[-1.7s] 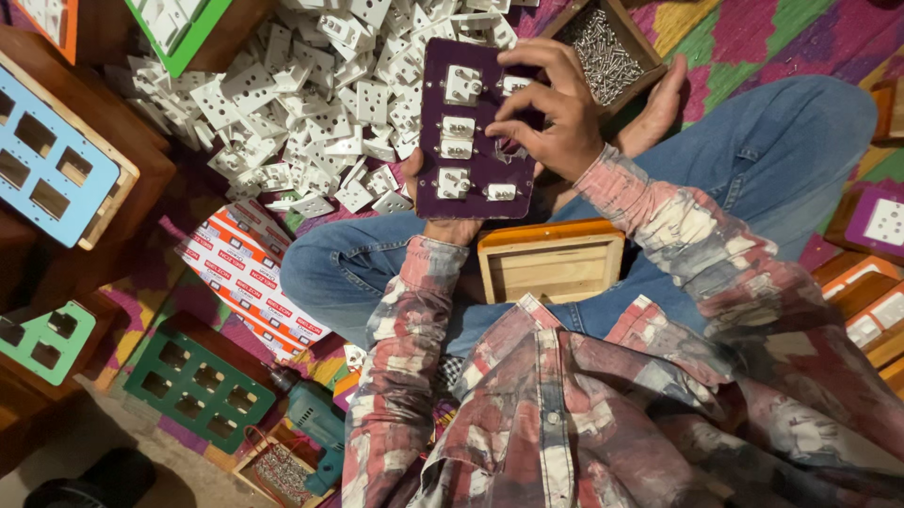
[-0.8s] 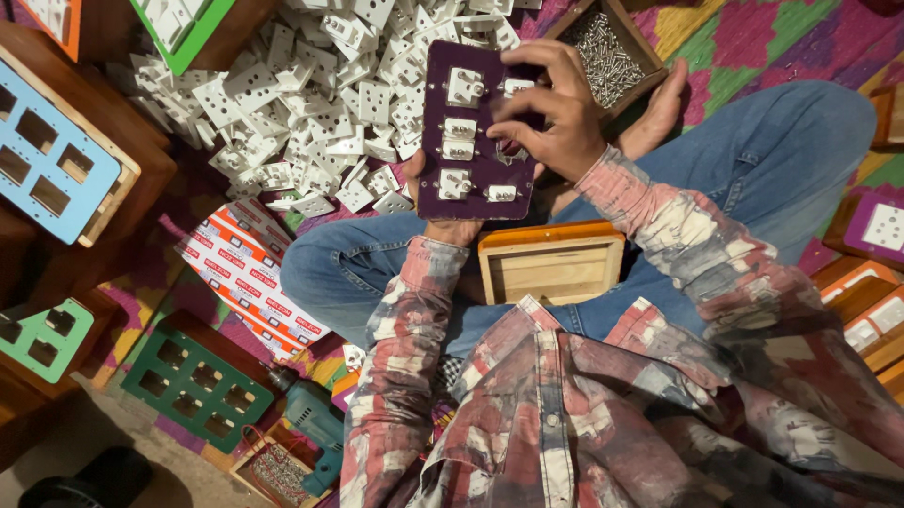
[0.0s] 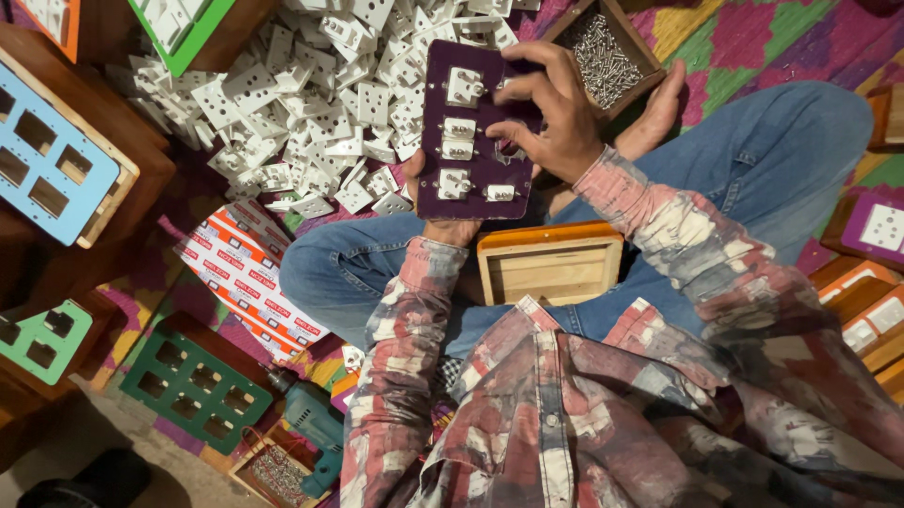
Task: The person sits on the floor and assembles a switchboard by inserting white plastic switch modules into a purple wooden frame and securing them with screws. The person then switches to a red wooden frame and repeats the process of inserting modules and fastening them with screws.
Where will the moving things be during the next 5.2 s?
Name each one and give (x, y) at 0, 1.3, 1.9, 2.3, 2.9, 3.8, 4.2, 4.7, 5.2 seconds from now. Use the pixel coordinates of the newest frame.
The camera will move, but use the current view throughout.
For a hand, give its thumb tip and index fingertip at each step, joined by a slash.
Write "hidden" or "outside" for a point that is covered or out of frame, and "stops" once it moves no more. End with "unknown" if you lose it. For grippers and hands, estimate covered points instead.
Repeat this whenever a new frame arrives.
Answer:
purple switchboard panel with white switches: (479, 130) (478, 130) (478, 133) (476, 132) (484, 96) (460, 170) (454, 167) (456, 161) (458, 159)
left hand: (416, 154)/(461, 120) (419, 153)/(464, 121) (416, 155)/(460, 122) (416, 153)/(459, 118) (440, 133)/(442, 77) (429, 113)/(399, 122) (425, 113)/(395, 119) (429, 110)/(398, 115) (434, 110)/(400, 114)
right hand: (484, 133)/(506, 95) (486, 135)/(498, 90) (486, 136)/(498, 97) (484, 134)/(498, 121) (540, 85)/(515, 63) (481, 154)/(469, 144) (587, 69)/(578, 47) (695, 32)/(628, 8) (592, 51)/(594, 40)

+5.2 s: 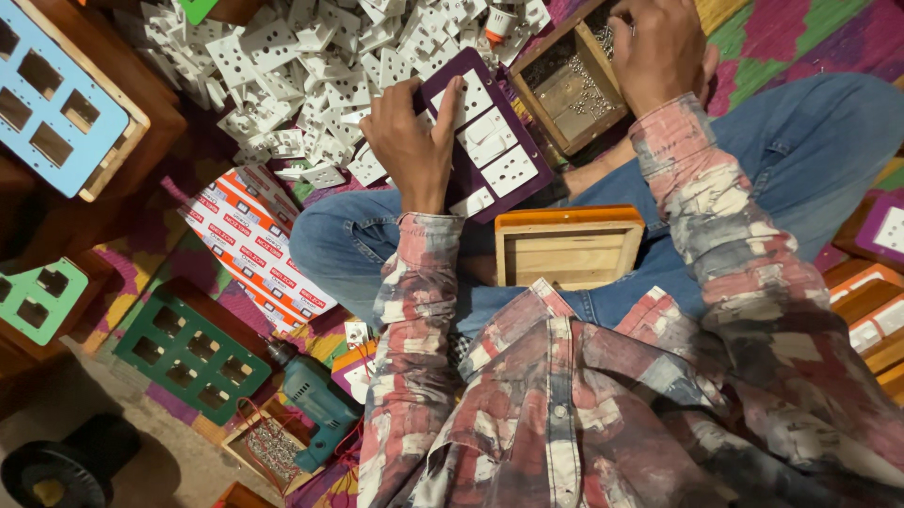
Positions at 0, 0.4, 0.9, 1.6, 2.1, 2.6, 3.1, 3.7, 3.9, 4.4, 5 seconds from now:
purple switchboard panel with white switches: (476, 137) (476, 136) (478, 135) (479, 135) (484, 134) (486, 133) (485, 133) (503, 115) (503, 118) (503, 120) (413, 113)
small metal screw: hidden (554, 30) (541, 45) (522, 67) (496, 80) (490, 83) hidden hidden hidden hidden hidden
left hand: (456, 84)/(419, 87) (454, 83)/(420, 87) (457, 81)/(421, 85) (461, 82)/(422, 86) (465, 81)/(428, 82) (467, 80)/(429, 82) (468, 79)/(430, 79) (542, 189)/(495, 61) (535, 207)/(495, 65) (531, 210)/(493, 68) (390, 173)/(425, 48)
right hand: (619, 35)/(622, 24) (565, 36)/(568, 28) (623, 5)/(624, 3) (534, 72)/(535, 60) (506, 85)/(504, 78) (496, 90)/(500, 81) (520, 108)/(519, 104) (535, 110)/(530, 107) (527, 112)/(525, 115) (529, 110)/(525, 114) (557, 58)/(560, 51)

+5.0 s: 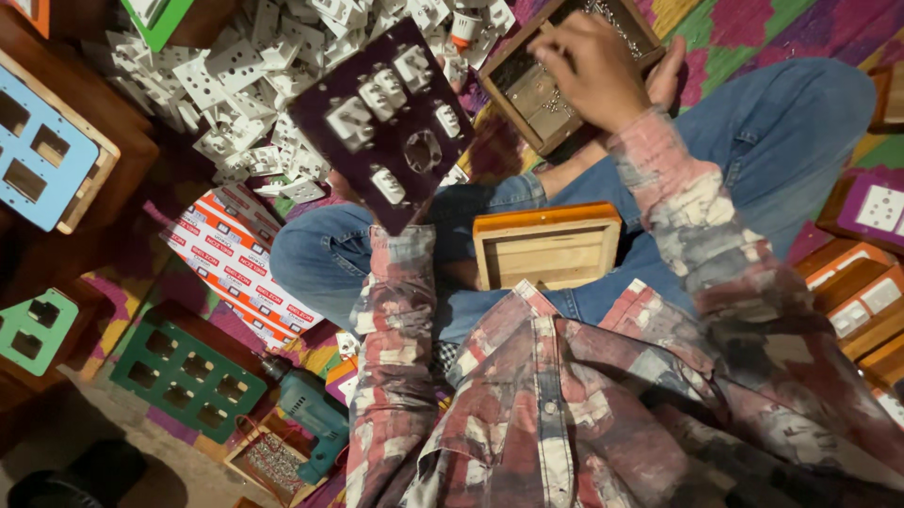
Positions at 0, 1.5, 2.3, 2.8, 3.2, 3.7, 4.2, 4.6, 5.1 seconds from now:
purple switchboard panel with white switches: (383, 124) (393, 123) (400, 123) (395, 117) (393, 116) (387, 125) (363, 114) (358, 109) (400, 99)
left hand: (362, 186)/(391, 57) (368, 163)/(399, 61) (390, 140)/(423, 57) (396, 138)/(425, 60) (395, 133)/(426, 52) (402, 144)/(428, 61) (392, 135)/(422, 66) (386, 130)/(429, 68) (424, 136)/(475, 88)
right hand: (528, 56)/(530, 49) (547, 79)/(531, 76) (534, 86)/(533, 78) (534, 91)/(535, 80) (535, 87)/(537, 81) (541, 86)/(538, 80) (540, 89)/(548, 79) (546, 82)/(549, 82) (526, 56)/(535, 52)

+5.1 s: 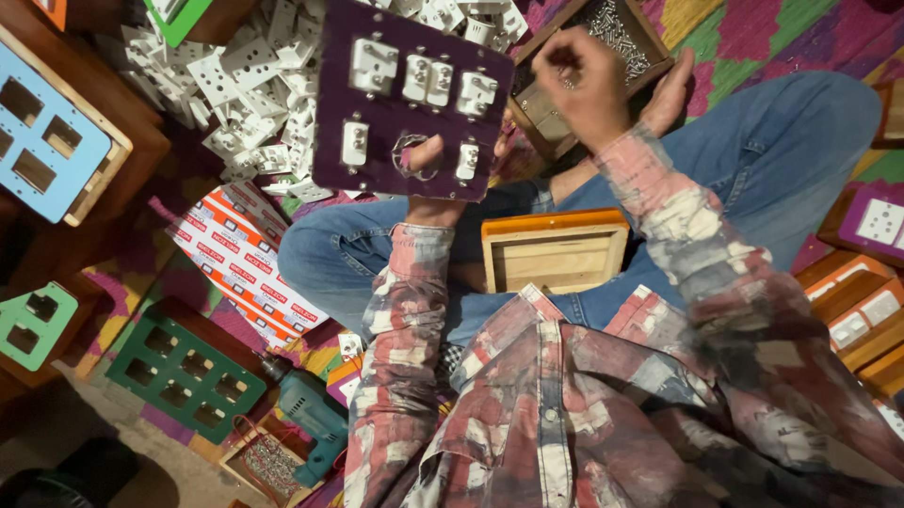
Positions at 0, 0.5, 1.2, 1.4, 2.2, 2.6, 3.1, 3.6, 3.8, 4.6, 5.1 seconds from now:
purple switchboard panel with white switches: (411, 102) (426, 100) stops
left hand: (434, 138)/(485, 94) (442, 131)/(502, 102) (447, 131)/(510, 115) (448, 133)/(505, 110) (447, 135)/(512, 114) (445, 132)/(508, 109) stops
right hand: (534, 65)/(543, 61) (523, 88)/(524, 77) (519, 92)/(517, 81) (521, 93)/(519, 86) (529, 91)/(519, 94) (522, 90)/(518, 90) (520, 101)/(526, 84) (517, 107)/(525, 89) (515, 105)/(523, 90) (515, 99)/(523, 83) (516, 103)/(521, 90)

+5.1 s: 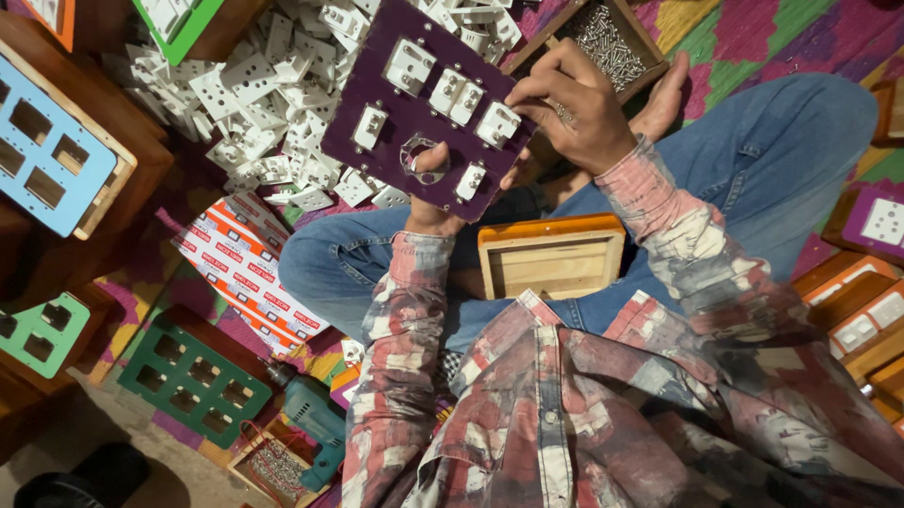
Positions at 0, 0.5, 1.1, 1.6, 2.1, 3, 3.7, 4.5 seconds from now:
left hand: (442, 144)/(502, 113) (439, 143)/(500, 110) (436, 144)/(497, 105) (421, 145)/(480, 97) (428, 146)/(484, 95) stops
right hand: (513, 109)/(517, 97) (514, 109)/(517, 94) (515, 108)/(517, 93) (511, 129)/(501, 93) (510, 134)/(517, 115) (509, 135)/(518, 110) (511, 134)/(516, 102) (511, 134)/(504, 98)

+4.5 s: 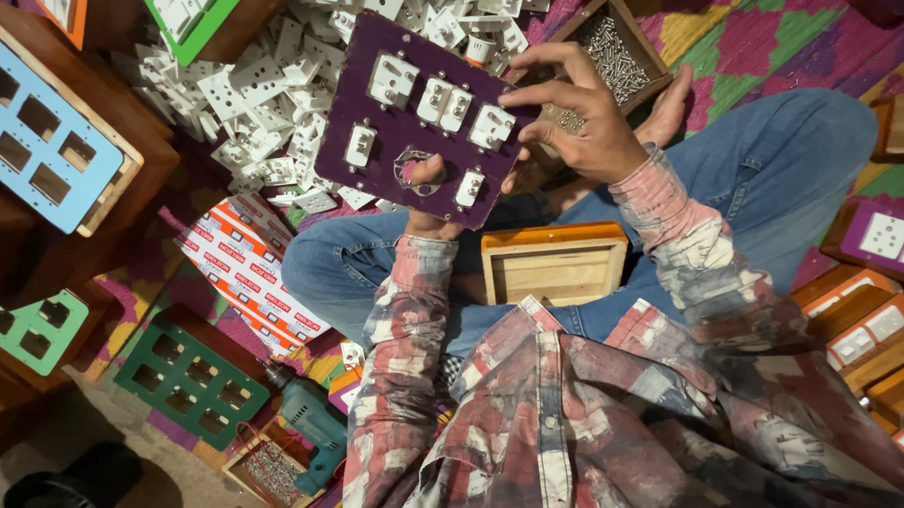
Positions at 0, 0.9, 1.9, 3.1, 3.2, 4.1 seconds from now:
purple switchboard panel with white switches: (422, 120) (423, 120) (431, 125) (492, 71) (493, 69) (525, 78)
left hand: (436, 155)/(490, 104) (439, 156)/(488, 96) (438, 120)/(468, 119) (437, 116)/(448, 110) (450, 120)/(452, 108) (481, 138)/(474, 118)
right hand: (516, 141)/(510, 106) (520, 141)/(519, 107) (484, 159)/(471, 136) (536, 96)/(559, 22) (519, 109)/(555, 28) (607, 40)/(592, 66)

